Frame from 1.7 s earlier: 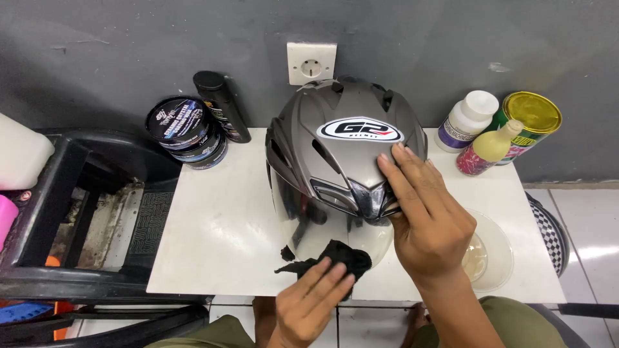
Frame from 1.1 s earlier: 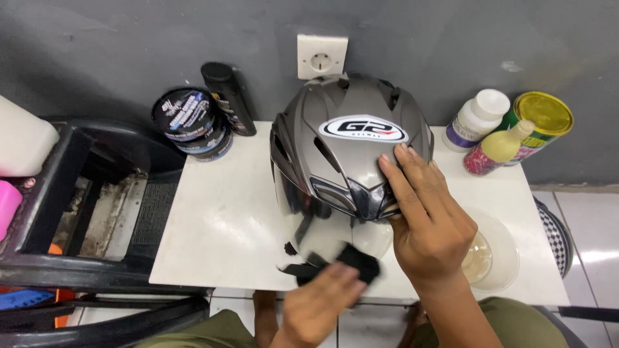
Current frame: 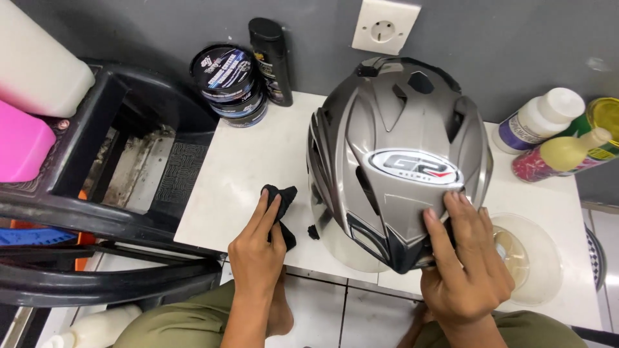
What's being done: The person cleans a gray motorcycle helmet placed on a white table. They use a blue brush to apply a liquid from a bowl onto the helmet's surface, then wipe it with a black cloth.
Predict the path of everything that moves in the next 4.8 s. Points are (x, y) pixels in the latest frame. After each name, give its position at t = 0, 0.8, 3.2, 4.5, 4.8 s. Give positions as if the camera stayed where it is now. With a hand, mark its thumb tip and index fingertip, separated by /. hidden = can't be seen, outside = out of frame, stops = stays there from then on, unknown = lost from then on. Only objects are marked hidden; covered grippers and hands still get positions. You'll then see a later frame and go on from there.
black cloth: (280, 211) (248, 188) (297, 242) stops
blue-handled paintbrush: hidden hidden (590, 269) (615, 275) (618, 272)
left hand: (265, 221)/(277, 199) (279, 207)/(267, 184) unknown
right hand: (456, 236)/(426, 213) (407, 262)/(434, 230) outside/(606, 266) outside outside

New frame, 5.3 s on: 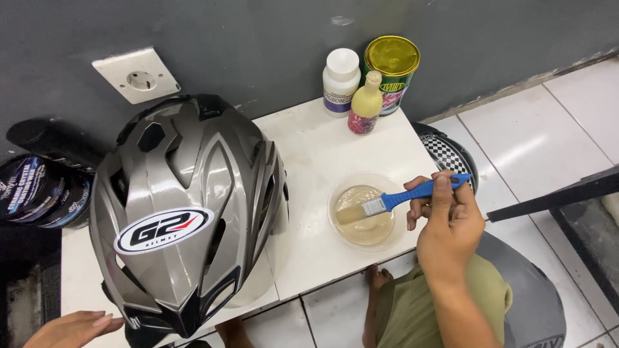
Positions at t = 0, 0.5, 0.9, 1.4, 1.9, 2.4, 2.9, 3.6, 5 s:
gray motorcycle helmet: (187, 214) (187, 214) (187, 214) (187, 214) (187, 214) (187, 214) (198, 217) (217, 194) (231, 182)
blue-handled paintbrush: (401, 197) (404, 197) (404, 198) (408, 200) (406, 203) (332, 217) (147, 190) (197, 257) (229, 298)
left hand: (102, 335)/(123, 312) (101, 330)/(122, 319) (99, 338)/(122, 322) outside/(130, 306) outside/(130, 305) (127, 292)/(107, 321) (163, 289)/(183, 287) (193, 283)/(209, 259) (204, 276)/(205, 266)
right hand: (444, 179)/(431, 185) (431, 180)/(420, 185) (427, 185)/(416, 191) (431, 185)/(419, 192) (439, 198)/(427, 200) (367, 259)/(354, 201) (170, 211)/(149, 191) (204, 317)/(204, 275) outside/(239, 318)

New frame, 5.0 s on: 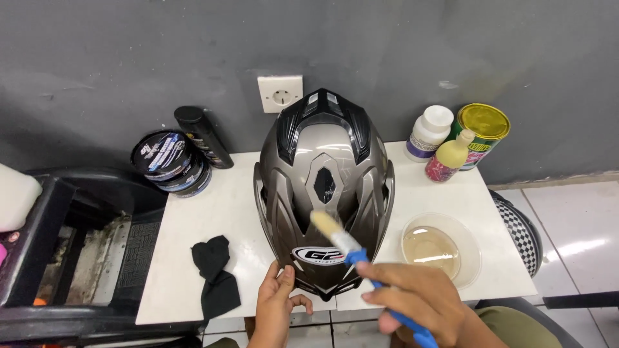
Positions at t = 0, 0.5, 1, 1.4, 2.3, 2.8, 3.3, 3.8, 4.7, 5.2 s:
blue-handled paintbrush: (368, 271) (364, 253) (370, 242) (361, 280) (369, 295) (350, 303) (413, 266) (384, 286) (399, 269) (457, 214)
right hand: (380, 317)/(369, 290) (359, 283)/(357, 257) (371, 279)/(362, 251) (365, 332)/(362, 309) outside/(373, 320) outside/(358, 337) (445, 298)/(419, 284) (409, 308)/(389, 297) (427, 264)/(403, 266) (505, 232)/(477, 220)

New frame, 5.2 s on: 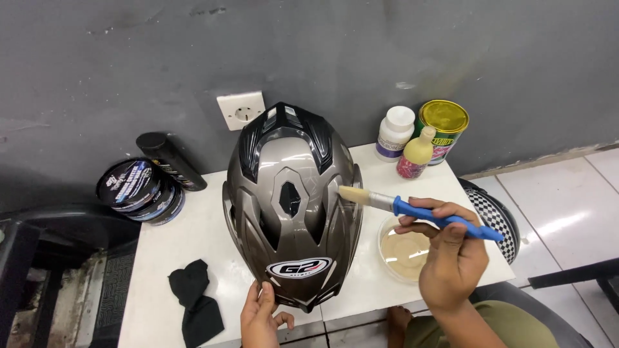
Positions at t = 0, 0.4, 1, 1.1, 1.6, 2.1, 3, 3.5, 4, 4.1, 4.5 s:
blue-handled paintbrush: (414, 212) (366, 263) (374, 233) (377, 261) (380, 247) (379, 309) (389, 261) (372, 316) (363, 311) (355, 326) (383, 295)
right hand: (458, 224)/(434, 214) (384, 312)/(370, 288) (390, 278)/(375, 254) (392, 309)/(379, 282) (398, 292)/(381, 270) outside/(384, 343) (407, 303)/(391, 282) outside outside outside (410, 308)/(395, 304)

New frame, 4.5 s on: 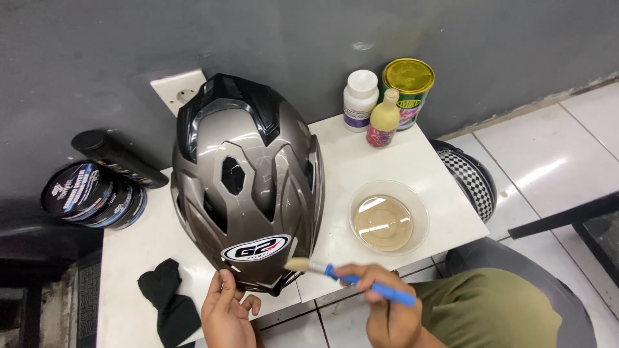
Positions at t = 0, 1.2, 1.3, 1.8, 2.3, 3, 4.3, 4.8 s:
gray motorcycle helmet: (247, 183) (244, 187) (242, 185) (240, 190) stops
blue-handled paintbrush: (346, 278) (345, 244) (347, 271) (360, 182) (372, 207) (372, 225) (357, 248) (356, 239)
left hand: (227, 269)/(238, 273) (221, 273)/(231, 278) (217, 271)/(228, 277) (214, 276)/(225, 281) (210, 277)/(221, 286) (212, 279)/(224, 281) stops
right hand: (374, 288)/(360, 285) (361, 278)/(348, 274) (365, 305)/(349, 296) (381, 202)/(365, 197) (397, 230)/(382, 221) (394, 251)/(377, 244) (377, 261)/(359, 257) (374, 263)/(356, 256)

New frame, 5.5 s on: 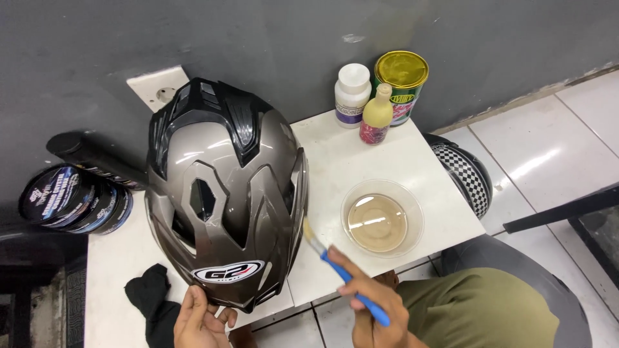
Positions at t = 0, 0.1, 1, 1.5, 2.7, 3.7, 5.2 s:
gray motorcycle helmet: (225, 194) (227, 194) (229, 194) (230, 195) (233, 195) (238, 188) (242, 191)
blue-handled paintbrush: (341, 271) (336, 301) (363, 224) (339, 230) (343, 298) (327, 323) (225, 302)
left hand: (199, 288)/(211, 282) (199, 287)/(212, 286) (199, 286)/(212, 289) (201, 285)/(213, 291) (220, 288)/(237, 286) (211, 293)/(235, 279) (212, 286)/(231, 272)
right hand: (355, 299)/(340, 295) (346, 314)/(334, 321) (381, 244)/(364, 239) (352, 246)/(336, 239) (357, 334)/(344, 320) outside/(329, 326) outside/(223, 341)

